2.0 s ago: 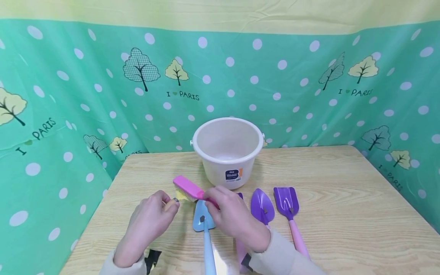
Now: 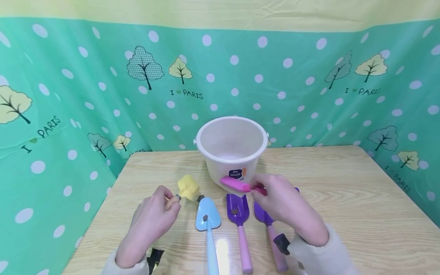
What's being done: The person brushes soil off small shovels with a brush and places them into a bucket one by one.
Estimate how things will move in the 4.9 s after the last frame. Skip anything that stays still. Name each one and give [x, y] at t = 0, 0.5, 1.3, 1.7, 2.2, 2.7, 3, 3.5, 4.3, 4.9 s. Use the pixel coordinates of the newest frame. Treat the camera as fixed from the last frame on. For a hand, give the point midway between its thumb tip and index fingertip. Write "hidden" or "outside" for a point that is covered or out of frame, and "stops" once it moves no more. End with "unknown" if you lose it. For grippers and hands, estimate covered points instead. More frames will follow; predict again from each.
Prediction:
pink cleaning brush: [244, 187] [266, 186] [289, 167] [289, 163] [286, 166] [286, 166] [285, 167] [282, 169] stops
yellow shovel with wooden handle: [179, 196] [179, 194] [174, 182] [175, 176] [177, 163] [189, 148] [197, 144] [214, 140] [224, 149] [230, 150]
left hand: [169, 201] [169, 198] [163, 191] [164, 185] [166, 173] [175, 159] [185, 151] [205, 144] [217, 147] [222, 149]
right hand: [249, 193] [272, 191] [298, 174] [297, 170] [294, 171] [294, 171] [292, 173] [290, 174] [286, 175] [286, 176]

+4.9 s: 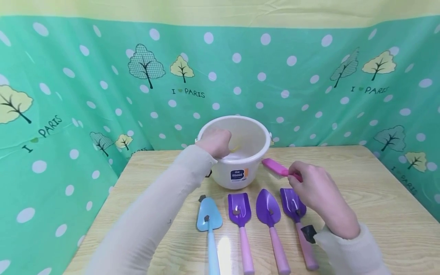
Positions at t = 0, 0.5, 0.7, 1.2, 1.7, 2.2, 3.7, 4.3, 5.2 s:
left hand: [223, 149] [227, 152] [227, 155] [228, 155] [232, 150] [229, 139] [220, 184] [216, 220] [219, 246]

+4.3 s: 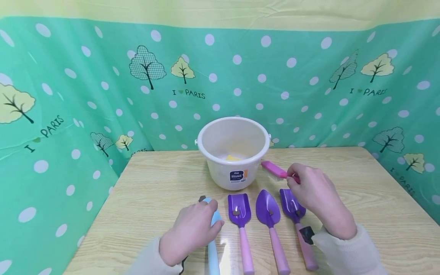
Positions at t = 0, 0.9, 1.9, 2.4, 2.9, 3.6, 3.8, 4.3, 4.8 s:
pink cleaning brush: [281, 173] [281, 174] [280, 174] [280, 175] [281, 175] [280, 176] [276, 180] [271, 185] [256, 193]
light blue shovel: [213, 241] [213, 241] [209, 225] [207, 223] [202, 220] [200, 217] [199, 217] [197, 213] [192, 211]
left hand: [216, 220] [219, 246] [212, 243] [205, 233] [196, 225] [194, 225] [194, 225] [191, 220] [185, 217]
right hand: [289, 179] [289, 179] [289, 180] [288, 180] [288, 180] [287, 182] [284, 185] [279, 192] [262, 198]

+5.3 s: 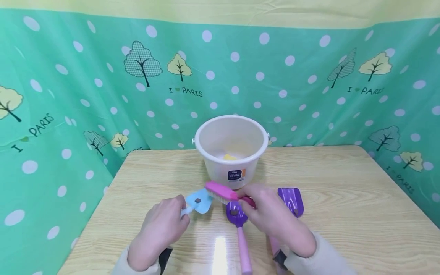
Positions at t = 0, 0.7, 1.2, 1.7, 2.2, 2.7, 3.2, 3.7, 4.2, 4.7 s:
pink cleaning brush: [230, 195] [212, 208] [213, 209] [218, 204] [220, 203] [221, 201] [222, 199] [212, 207] [214, 209] [219, 205]
right hand: [235, 202] [218, 217] [218, 219] [220, 215] [222, 213] [223, 212] [225, 209] [217, 217] [217, 221] [221, 216]

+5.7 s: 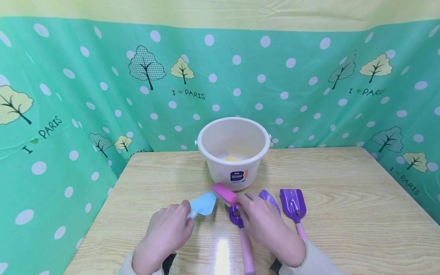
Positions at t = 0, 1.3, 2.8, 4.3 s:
pink cleaning brush: [230, 197] [227, 197] [222, 195] [220, 199]
light blue shovel: [192, 214] [189, 205] [189, 205] [191, 209]
left hand: [184, 222] [184, 213] [184, 211] [188, 212]
right hand: [234, 207] [231, 209] [227, 206] [223, 213]

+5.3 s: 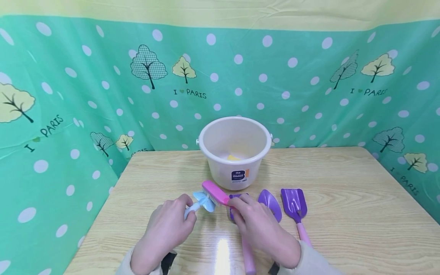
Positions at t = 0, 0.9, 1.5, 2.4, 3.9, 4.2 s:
pink cleaning brush: [222, 198] [227, 199] [216, 199] [223, 198] [249, 194] [262, 193]
light blue shovel: [193, 208] [193, 208] [193, 208] [194, 208] [189, 203] [189, 199]
left hand: [189, 212] [189, 212] [189, 212] [190, 213] [185, 207] [183, 204]
right hand: [225, 210] [230, 211] [221, 211] [225, 211] [255, 202] [267, 200]

